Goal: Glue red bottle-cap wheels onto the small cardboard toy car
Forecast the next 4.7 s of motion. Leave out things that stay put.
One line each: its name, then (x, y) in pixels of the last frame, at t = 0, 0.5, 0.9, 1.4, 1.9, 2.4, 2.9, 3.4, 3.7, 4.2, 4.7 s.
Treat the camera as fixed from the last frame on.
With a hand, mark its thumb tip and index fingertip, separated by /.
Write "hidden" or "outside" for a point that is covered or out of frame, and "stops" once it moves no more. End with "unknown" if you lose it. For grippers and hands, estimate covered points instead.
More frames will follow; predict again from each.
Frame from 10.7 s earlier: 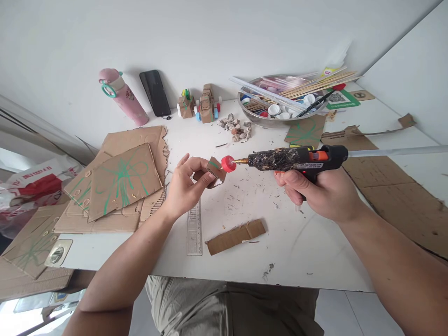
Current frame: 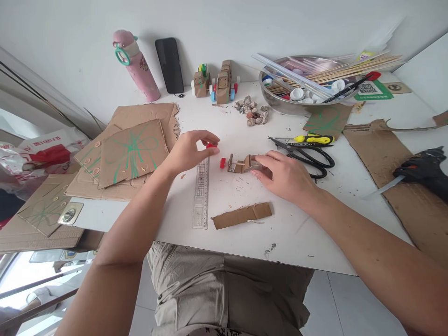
small cardboard toy car body: (240, 165) (241, 167) (241, 167) (243, 164) (239, 162) (247, 175) stops
red bottle cap: (223, 163) (223, 163) hidden hidden hidden (227, 170) hidden hidden hidden (220, 174) (219, 174)
red bottle cap: (212, 146) (211, 141) (259, 169) (282, 151) (290, 148) (280, 158) (270, 163) (267, 163) (267, 169) (278, 165) (276, 167)
left hand: (215, 151)/(218, 145) (211, 146)/(215, 139) (258, 176)/(257, 164) (234, 162)/(240, 168) (230, 158)/(236, 169) (243, 168)/(240, 176) (240, 167)/(240, 176) (236, 166)/(238, 176) (236, 169)/(235, 182) (235, 165)/(237, 177) (236, 167)/(235, 177)
right hand: (251, 169)/(245, 163) (261, 163)/(252, 149) (271, 163)/(257, 156) (292, 146)/(279, 144) (302, 148)/(282, 143) (285, 161)/(270, 153) (276, 170)/(262, 158) (264, 175)/(258, 161) (258, 174)/(253, 170) (262, 173)/(260, 165) (260, 177)/(255, 167)

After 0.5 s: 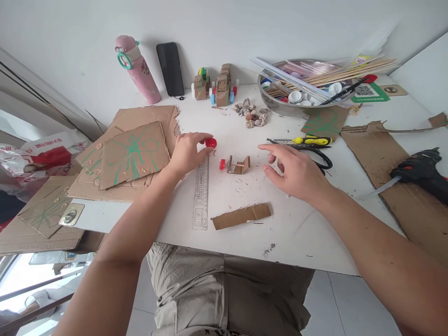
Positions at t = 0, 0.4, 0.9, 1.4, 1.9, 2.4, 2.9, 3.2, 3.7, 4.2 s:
small cardboard toy car body: (239, 166) (239, 166) (242, 165) (238, 164) (246, 176) stops
red bottle cap: (223, 164) hidden hidden hidden (226, 171) hidden hidden hidden (220, 175) (219, 175)
red bottle cap: (211, 143) (257, 169) (278, 153) (286, 149) (277, 159) (268, 165) (264, 164) (264, 170) (274, 167) (272, 168)
left hand: (211, 148)/(214, 141) (257, 177)/(256, 166) (234, 164)/(239, 169) (229, 160)/(235, 170) (242, 169)/(239, 177) (239, 168)/(239, 177) (235, 167)/(237, 177) (235, 170)/(234, 182) (234, 166)/(236, 177) (235, 168)/(234, 178)
right hand: (260, 164)/(251, 151) (269, 164)/(256, 157) (289, 147)/(277, 145) (298, 149)/(280, 145) (283, 162)/(268, 154) (274, 171)/(261, 159) (262, 175)/(257, 162) (256, 175)/(251, 171) (261, 174)/(259, 165) (258, 178)/(254, 168)

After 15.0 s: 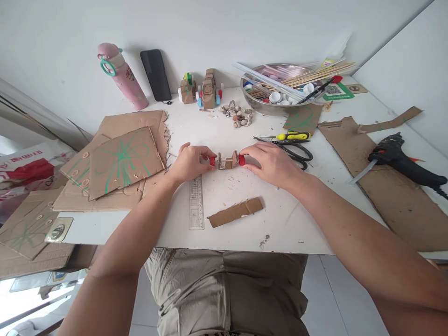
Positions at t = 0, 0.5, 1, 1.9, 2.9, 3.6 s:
left hand: (212, 169)/(214, 160) (210, 169)/(214, 159) (211, 168)/(214, 160) (211, 168)/(214, 160) (218, 168)/(222, 149) (217, 165)/(219, 157)
right hand: (242, 162)/(234, 159) (241, 164)/(233, 157) (240, 164)/(235, 159) (239, 164)/(233, 158) (232, 165)/(223, 154) (229, 164)/(220, 157)

